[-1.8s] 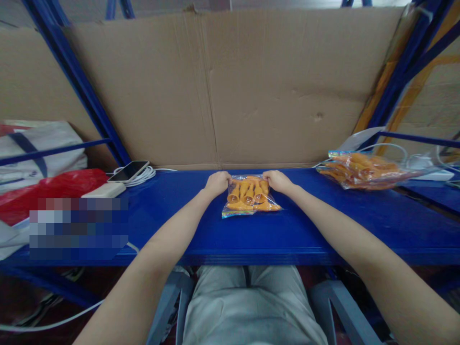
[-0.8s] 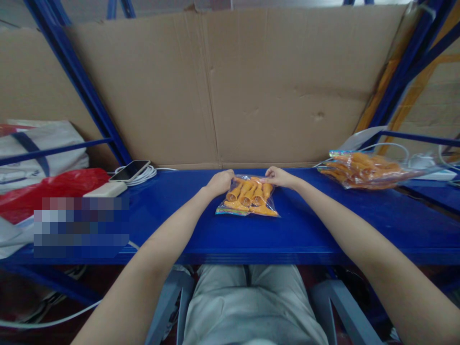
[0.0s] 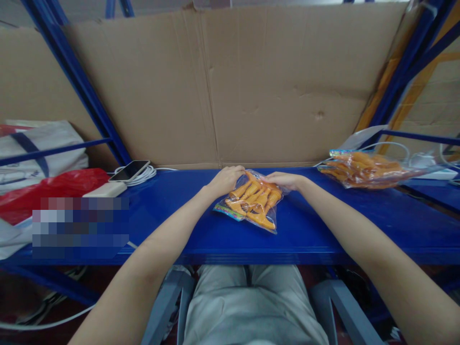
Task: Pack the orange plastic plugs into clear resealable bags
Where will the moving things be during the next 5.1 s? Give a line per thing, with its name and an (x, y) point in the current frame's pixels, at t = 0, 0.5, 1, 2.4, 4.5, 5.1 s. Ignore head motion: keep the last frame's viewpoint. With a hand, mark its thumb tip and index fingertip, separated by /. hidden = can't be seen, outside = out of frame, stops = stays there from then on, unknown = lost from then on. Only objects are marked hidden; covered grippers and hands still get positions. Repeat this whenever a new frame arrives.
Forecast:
clear plastic bag with colorful header: (252, 200) (249, 203) (247, 204) (252, 205) hidden (390, 154)
bunch of orange plastic plugs: (253, 200) (250, 203) (249, 203) (254, 203) hidden (379, 154)
left hand: (236, 177)/(246, 176) (234, 176)/(245, 175) (244, 178)/(251, 179) (259, 181)/(263, 175) (239, 176)/(239, 171) (241, 177)/(240, 172)
right hand: (256, 181)/(257, 186) (250, 191)/(251, 188) (247, 190)/(255, 187) (251, 188)/(255, 186) unknown

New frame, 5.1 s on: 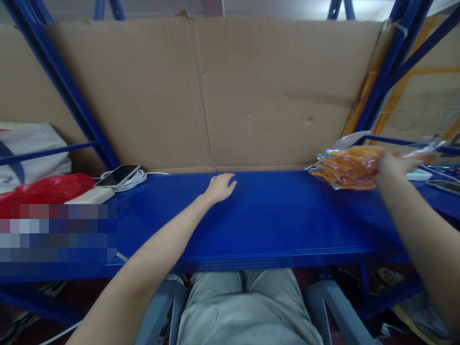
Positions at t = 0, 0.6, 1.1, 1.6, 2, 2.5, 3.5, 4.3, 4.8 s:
clear plastic bag with colorful header: (374, 158) (367, 159) (361, 160) stops
left hand: (235, 181)/(234, 175) (236, 186)/(237, 180) (237, 190)/(238, 184) (235, 188)/(234, 183) (160, 178)/(145, 170) (139, 184)/(116, 182) (202, 185)/(202, 181) stops

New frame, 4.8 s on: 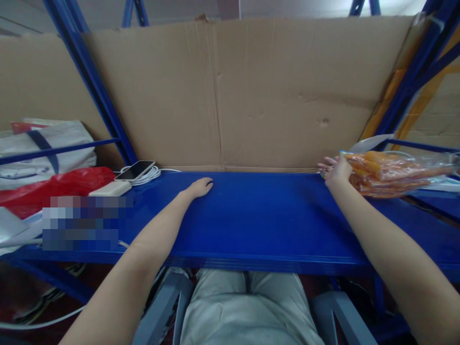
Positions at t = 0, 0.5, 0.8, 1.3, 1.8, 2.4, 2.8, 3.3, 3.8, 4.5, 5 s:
clear plastic bag with colorful header: (385, 164) (385, 164) (384, 161) (315, 167) (273, 183) (273, 180) (273, 178) (273, 173) (273, 172) (274, 173) (277, 170)
bunch of orange plastic plugs: (378, 163) (380, 163) (378, 161) (311, 166) (270, 184) (271, 181) (271, 180) (271, 175) (271, 174) (274, 175) (276, 172)
left hand: (211, 183)/(212, 180) (211, 183)/(212, 180) (212, 183)/(212, 179) (211, 183)/(212, 179) (212, 183)/(212, 179) (212, 183)/(212, 179) (212, 183)/(212, 180) (212, 183)/(213, 180) (222, 182)/(223, 172) (261, 172)/(263, 169) (265, 171)/(261, 173)
right hand: (337, 156)/(331, 154) (363, 159)/(348, 152) (353, 161)/(347, 155) (290, 162)/(286, 170) (282, 185)/(282, 190) unknown

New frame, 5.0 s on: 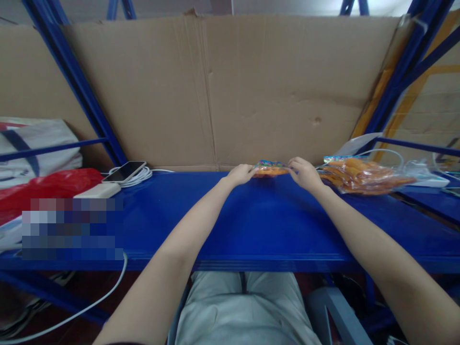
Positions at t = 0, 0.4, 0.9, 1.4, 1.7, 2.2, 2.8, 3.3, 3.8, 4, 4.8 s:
right hand: (286, 169)/(286, 172) (278, 169)/(280, 170) (285, 162)/(288, 168) (284, 160)/(293, 165) (281, 159)/(289, 164) (273, 167)/(279, 165) (276, 162)/(278, 162) (271, 170)/(272, 170) (275, 163)/(273, 163) (278, 161)/(278, 162) (280, 165)/(280, 167)

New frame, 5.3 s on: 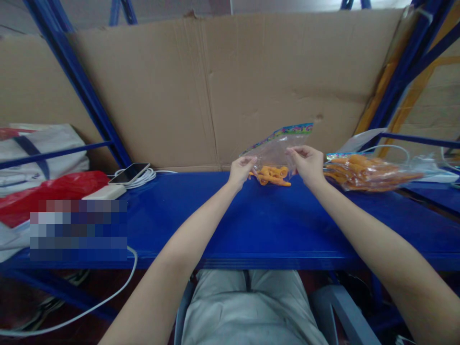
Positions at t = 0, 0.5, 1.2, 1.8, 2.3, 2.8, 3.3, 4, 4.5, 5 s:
clear plastic bag with colorful header: (277, 151) (260, 170) (262, 183) (264, 187) (266, 185) (265, 192) (282, 151) (270, 151) (257, 184) (252, 198)
left hand: (257, 157)/(257, 160) (237, 153)/(248, 163) (248, 164)/(248, 172) (248, 164)/(250, 173) (244, 163)/(251, 171) (242, 163)/(247, 170) (245, 157)/(253, 170) (250, 174)/(249, 174) (240, 170)/(232, 161) (245, 175)/(242, 169)
right hand: (286, 147)/(286, 152) (274, 168)/(269, 166) unknown

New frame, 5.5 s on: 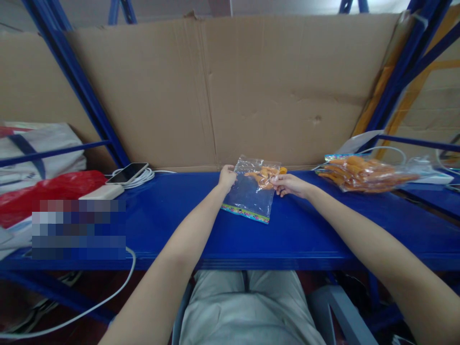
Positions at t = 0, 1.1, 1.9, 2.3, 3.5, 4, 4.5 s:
clear plastic bag with colorful header: (252, 190) (271, 171) (251, 144) (178, 160) (158, 177) (160, 172) (160, 172)
left hand: (236, 174)/(235, 168) (253, 173)/(253, 160) (230, 168)/(247, 161) (172, 180)/(183, 175) (184, 181)/(180, 181) (179, 180)/(179, 178) (180, 178)/(181, 177)
right hand: (268, 183)/(272, 184) (290, 164)/(286, 165) (306, 158)/(300, 158) (293, 163)/(288, 164) (260, 193)/(252, 192) stops

